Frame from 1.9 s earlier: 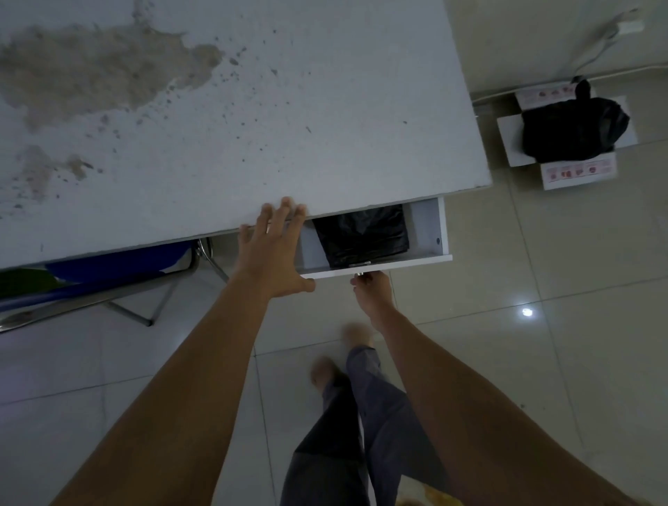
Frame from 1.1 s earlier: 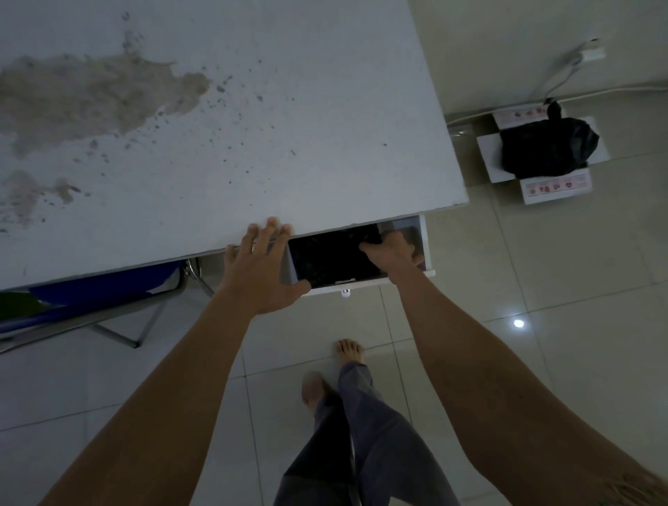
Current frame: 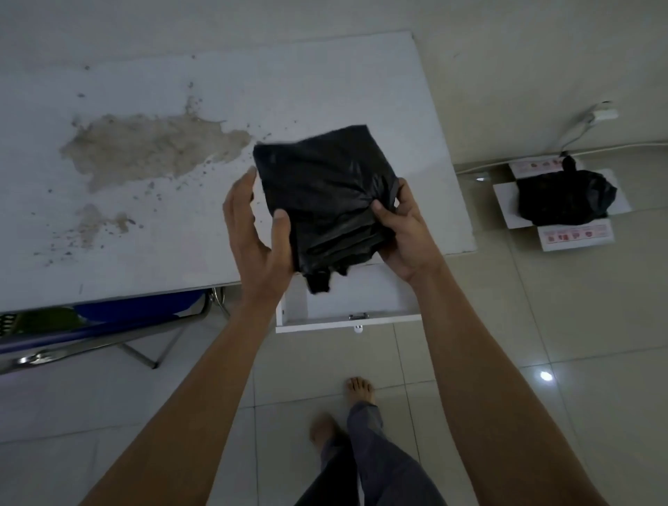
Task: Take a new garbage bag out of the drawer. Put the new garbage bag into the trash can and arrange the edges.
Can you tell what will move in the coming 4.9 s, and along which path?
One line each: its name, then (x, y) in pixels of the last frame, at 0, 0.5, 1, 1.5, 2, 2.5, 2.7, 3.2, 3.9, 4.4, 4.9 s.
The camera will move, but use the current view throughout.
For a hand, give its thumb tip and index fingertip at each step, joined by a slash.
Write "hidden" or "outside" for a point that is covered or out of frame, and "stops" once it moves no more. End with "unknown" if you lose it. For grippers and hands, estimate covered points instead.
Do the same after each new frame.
white desk drawer: (350, 299) (350, 299) (350, 299) (361, 294) (373, 268) hidden hidden hidden hidden hidden hidden
black garbage bag: (327, 200) (342, 217) (339, 216) (339, 216) (339, 216) (339, 216) (336, 217) (237, 291) outside outside outside
left hand: (278, 209)/(253, 178) (333, 268)/(334, 238) (323, 264)/(328, 238) (320, 264)/(327, 238) (323, 265)/(328, 236) (318, 264)/(328, 235) (314, 266)/(324, 242) (232, 294)/(235, 283) outside outside outside
right hand: (368, 208)/(373, 192) (374, 228)/(390, 217) (359, 336)/(356, 333) (352, 328)/(351, 323) (358, 280)/(357, 285) (357, 273)/(356, 281) (352, 280)/(361, 277) (224, 278)/(252, 236) outside outside outside

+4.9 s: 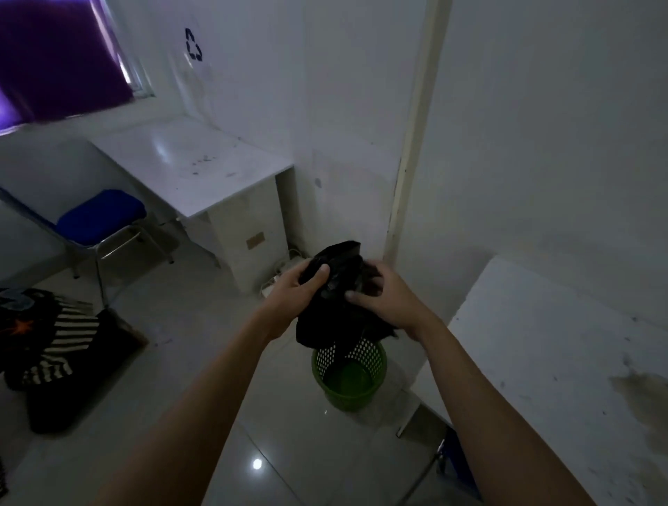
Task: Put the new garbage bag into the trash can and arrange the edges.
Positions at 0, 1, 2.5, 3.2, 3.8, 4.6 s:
black garbage bag: (338, 297) (340, 221) (300, 311) (328, 344) (314, 343) (343, 351)
left hand: (326, 265)/(334, 263) (325, 193)/(326, 194) (340, 285)/(336, 291) (332, 339)/(334, 348) (338, 312)/(335, 329) (352, 337)/(352, 325)
right hand: (345, 290)/(354, 269) (397, 193)/(384, 217) (311, 293)/(331, 306) (346, 354)/(354, 357) (302, 333)/(321, 326) (361, 344)/(360, 344)

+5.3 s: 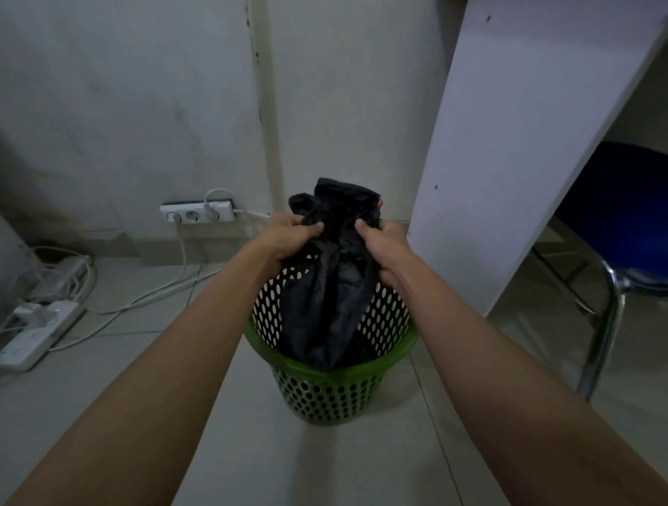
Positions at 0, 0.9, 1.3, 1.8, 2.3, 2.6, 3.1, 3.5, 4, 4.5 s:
black garbage bag: (330, 271) (331, 273) (327, 281) (331, 302) (334, 301) (332, 312) (325, 300) (321, 305) (317, 298) (319, 297)
green perforated trash can: (330, 344) (330, 344) (330, 344) (330, 344) (330, 344) (330, 344) (330, 344) (330, 344) (330, 344) (316, 381)
left hand: (321, 231)/(326, 234) (254, 265)/(222, 239) (302, 312)/(294, 253) (302, 271)/(277, 255) (311, 316)/(294, 307) (310, 333)/(267, 328) (339, 357)/(314, 312) (337, 342)/(312, 298) (316, 296)/(305, 288) (258, 279)/(248, 285)
right hand: (354, 222)/(347, 226) (398, 244)/(414, 218) (349, 275)/(362, 246) (361, 261)/(383, 255) (356, 371)/(361, 340) (383, 385)/(391, 355) (345, 386)/(363, 382) (314, 287)/(335, 303) (327, 287)/(332, 280) (383, 282)/(388, 256)

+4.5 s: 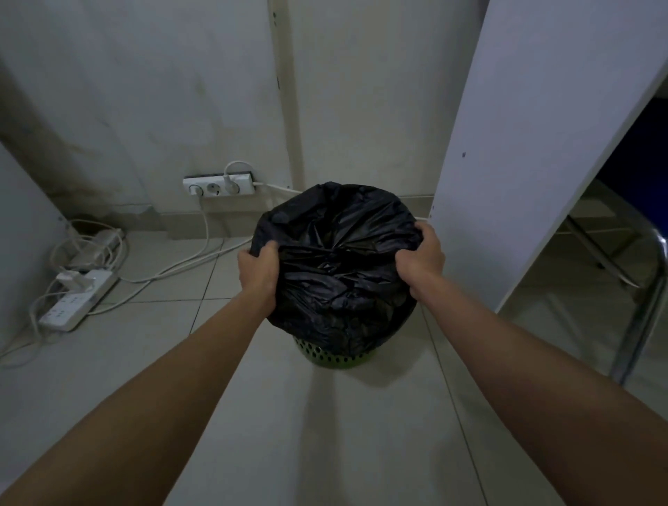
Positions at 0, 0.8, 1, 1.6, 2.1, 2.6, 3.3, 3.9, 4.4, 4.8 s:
black garbage bag: (336, 266) (365, 265) (368, 276) (391, 266) (393, 253) (359, 264) (371, 263) (362, 254) (360, 263) (393, 272)
green perforated trash can: (334, 353) (366, 282) (368, 287) (386, 278) (387, 270) (355, 279) (358, 278) (354, 273) (355, 283) (388, 291)
left hand: (275, 246)/(265, 253) (287, 238)/(282, 250) (290, 237)/(284, 245) (309, 265)/(310, 277) (325, 269)/(322, 276) (298, 223)/(272, 210) (285, 247)/(287, 247) (291, 235)/(269, 246) (273, 229)/(269, 228) (302, 239)/(298, 248)
right hand: (403, 251)/(408, 225) (357, 275)/(342, 249) (404, 291)/(410, 264) (321, 288)/(321, 288) (352, 337)/(338, 305) (394, 348)/(350, 329) (316, 317)/(329, 314) (339, 338)/(310, 301) (391, 338)/(363, 325) (345, 280)/(383, 258)

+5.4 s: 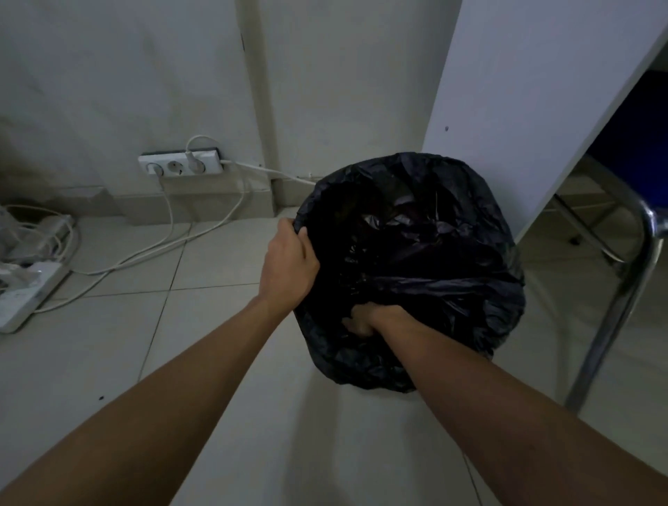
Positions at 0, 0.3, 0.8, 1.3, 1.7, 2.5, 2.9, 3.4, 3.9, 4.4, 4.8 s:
black garbage bag: (405, 269) (406, 266) (398, 270) (391, 263) (407, 276) (380, 236) (344, 232) (337, 230) (334, 223) stops
green perforated trash can: (402, 284) (410, 286) (413, 295) (403, 291) (419, 301) (378, 263) (331, 311) (337, 322) (340, 304) stops
left hand: (302, 225)/(298, 236) (306, 220)/(301, 232) (302, 218)/(296, 229) (292, 221)/(287, 234) (311, 227)/(305, 231) (286, 198)/(280, 210) (256, 203)/(251, 219) (242, 225)/(271, 251) (269, 257)/(270, 256) (317, 274)/(313, 270) (324, 272)/(330, 284)
right hand: (343, 321)/(355, 312) (354, 305)/(348, 280) (434, 273)/(421, 275) (363, 290)/(383, 270) (300, 251)/(316, 248) (329, 238)/(335, 261) (328, 198)/(337, 232) (428, 209)/(412, 237) (407, 258)/(411, 261) (364, 277)/(377, 278) (323, 264)/(332, 275)

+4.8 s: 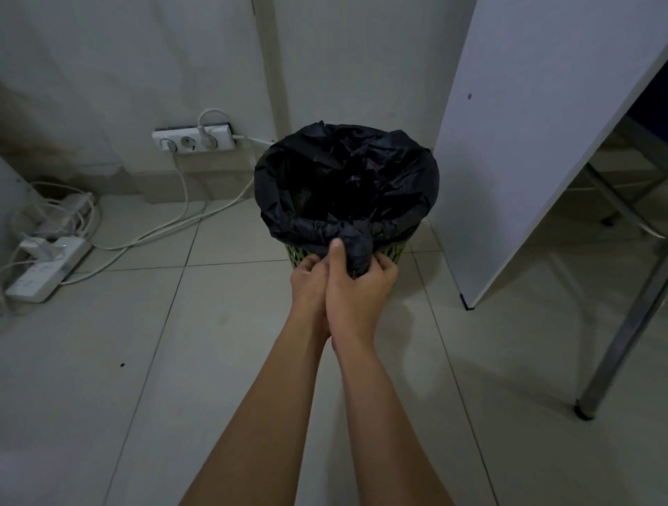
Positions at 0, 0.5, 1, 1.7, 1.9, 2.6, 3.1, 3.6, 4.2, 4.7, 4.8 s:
left hand: (333, 246)/(340, 258) (341, 254)/(355, 259) (337, 256)/(327, 246) (339, 265)/(336, 255) (344, 266)/(343, 260) (339, 257)/(336, 247) (335, 218)/(328, 227) (330, 224)/(324, 222) (332, 217)/(343, 230) (336, 219)/(343, 232) (337, 220)/(346, 234)
right hand: (332, 236)/(341, 248) (346, 262)/(339, 261) (345, 259)/(344, 254) (343, 255)/(351, 249) (345, 257)/(355, 243) (363, 242)/(361, 243) (354, 221)/(359, 226) (356, 209)/(352, 226) (354, 247)/(354, 240) (345, 248)/(345, 242) (350, 242)/(347, 242)

